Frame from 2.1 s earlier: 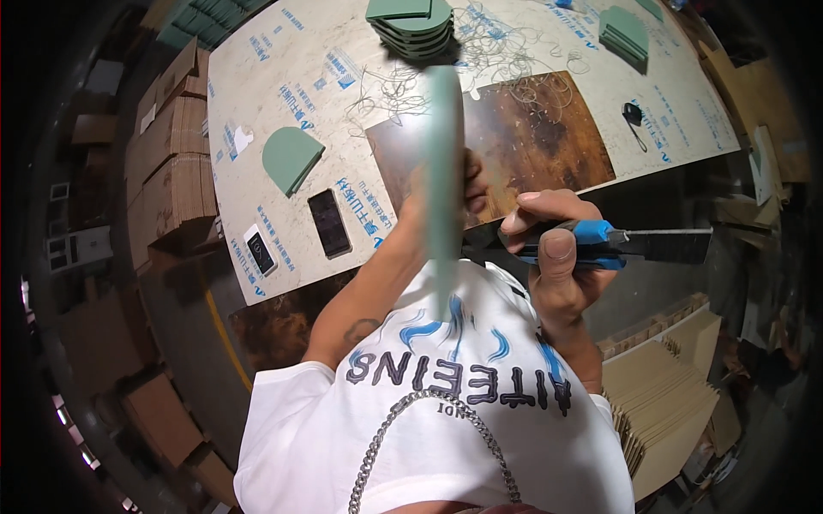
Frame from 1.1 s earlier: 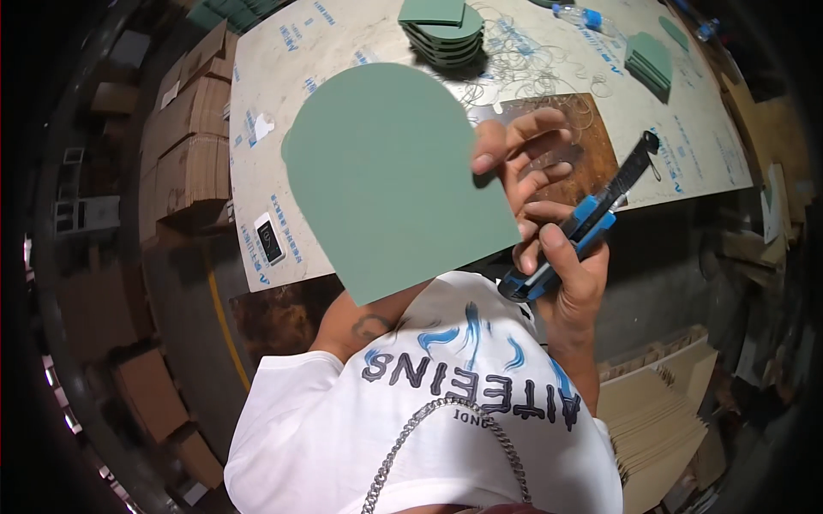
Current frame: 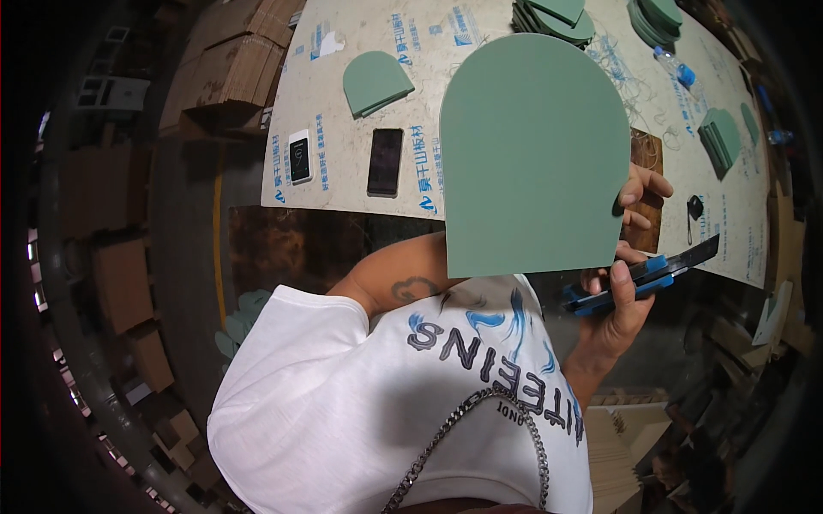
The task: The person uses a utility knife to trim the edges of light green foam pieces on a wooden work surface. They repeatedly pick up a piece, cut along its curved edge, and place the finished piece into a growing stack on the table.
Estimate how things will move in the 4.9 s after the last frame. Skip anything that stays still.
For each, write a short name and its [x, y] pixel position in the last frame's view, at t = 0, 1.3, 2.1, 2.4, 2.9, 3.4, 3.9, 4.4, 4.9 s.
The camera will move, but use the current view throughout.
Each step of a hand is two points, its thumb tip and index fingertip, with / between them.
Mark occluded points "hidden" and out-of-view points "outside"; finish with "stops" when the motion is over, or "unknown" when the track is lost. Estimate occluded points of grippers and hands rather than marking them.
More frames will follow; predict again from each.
blue and black utility knife: [643, 278] [744, 321] [749, 323] [746, 327] [749, 343] [746, 322] [743, 311] [744, 304] [744, 295]
light green arched foam piece: [535, 161] [631, 290] [635, 309] [634, 309] [630, 313] [625, 306] [628, 303] stops
left hand: [608, 175]/[650, 191] [576, 291]/[575, 271] [565, 321]/[602, 299] [561, 322]/[598, 305] [550, 310]/[573, 303] [557, 291]/[587, 297] [544, 305]/[589, 294] [536, 292]/[579, 290] [526, 290]/[578, 287]
right hand: [618, 267]/[617, 244] [727, 295]/[714, 274] [729, 309]/[720, 292] [715, 319]/[721, 295] [704, 328]/[725, 303] [700, 314]/[718, 287] [698, 310]/[717, 282] [689, 301]/[717, 271] [691, 294]/[716, 264]

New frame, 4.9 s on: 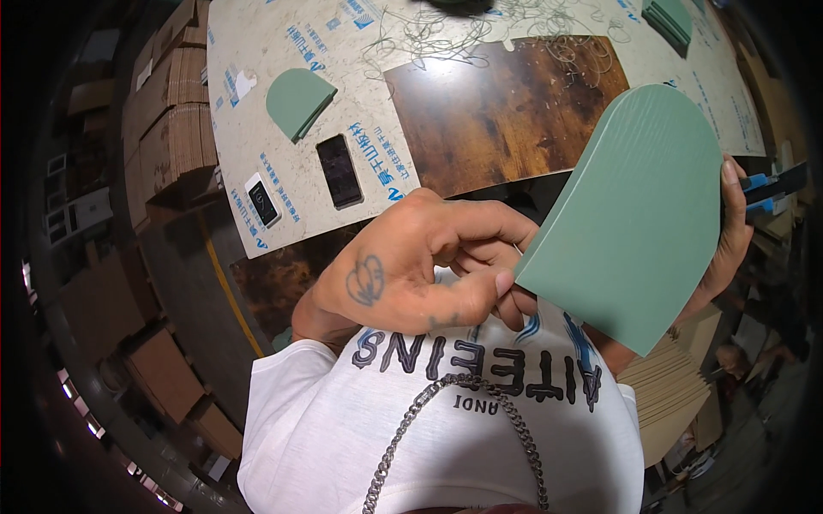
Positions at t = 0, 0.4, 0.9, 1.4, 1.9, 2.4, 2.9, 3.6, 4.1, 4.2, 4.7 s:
blue and black utility knife: [759, 193] [757, 190] [754, 194] [754, 187] [744, 155] [725, 133] [715, 92] [694, 14] [675, 20] [676, 17] outside
light green arched foam piece: [630, 218] [628, 218] [627, 219] [631, 218] [630, 206] [641, 169] [661, 115] [672, 6] stops
left hand: [487, 279]/[551, 252] [497, 278]/[549, 248] [507, 280]/[553, 258] [515, 275]/[542, 250] [523, 258]/[551, 238] [629, 138]/[636, 140] [662, 81]/[658, 96] [613, 34]/[606, 42] unknown
right hand: [697, 205]/[716, 163] [694, 200]/[718, 162] [702, 202]/[719, 166] [702, 196]/[711, 163] [695, 169]/[697, 144] [701, 123]/[682, 113] [705, 94]/[697, 90] [682, 6]/[685, 14] [674, 24]/[678, 23] [671, 19]/[673, 21] outside

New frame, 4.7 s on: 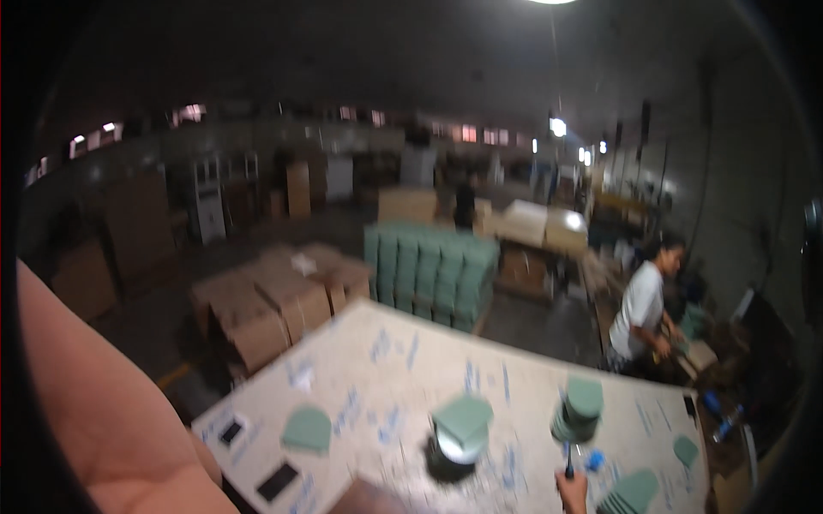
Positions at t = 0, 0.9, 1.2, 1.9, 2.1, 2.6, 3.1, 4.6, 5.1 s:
blue and black utility knife: [570, 465] [515, 415] [506, 434] outside outside outside outside outside outside
light green arched foam piece: [463, 418] [463, 418] [453, 439] outside outside outside outside outside outside
left hand: [312, 511]/[333, 486] [228, 340]/[239, 327] [207, 351]/[223, 319] unknown
right hand: [556, 473]/[563, 463] [502, 418]/[509, 422] [486, 433]/[489, 437] outside outside outside outside outside outside

